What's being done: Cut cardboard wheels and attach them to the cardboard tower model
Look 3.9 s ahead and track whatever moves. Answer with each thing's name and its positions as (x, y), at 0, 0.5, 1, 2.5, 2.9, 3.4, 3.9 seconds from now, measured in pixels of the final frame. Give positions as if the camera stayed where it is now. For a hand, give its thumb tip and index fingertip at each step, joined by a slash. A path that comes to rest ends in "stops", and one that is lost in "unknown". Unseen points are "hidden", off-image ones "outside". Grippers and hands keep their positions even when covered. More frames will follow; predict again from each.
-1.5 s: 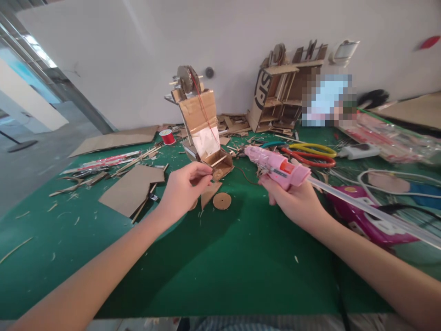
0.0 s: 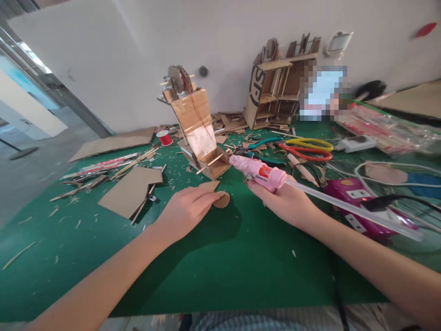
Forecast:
pink hot glue gun: (259, 171) (256, 174) (256, 175) (255, 176) (253, 178) (252, 181) (260, 168)
small cardboard disc: (220, 196) (221, 197) (221, 196) (216, 195) (212, 190) stops
larger cardboard disc: (221, 200) (221, 200) (221, 200) (216, 196) (212, 191) stops
left hand: (211, 202)/(219, 198) (215, 204)/(221, 203) (213, 201)/(222, 191) (218, 191)/(218, 187) (212, 187)/(215, 181) (220, 193)/(218, 187) (219, 195)/(213, 183)
right hand: (249, 183)/(254, 192) (247, 185)/(249, 190) (248, 186)/(248, 188) (247, 188)/(248, 189) (248, 189)/(253, 195) (247, 191)/(251, 196) (249, 180)/(249, 182)

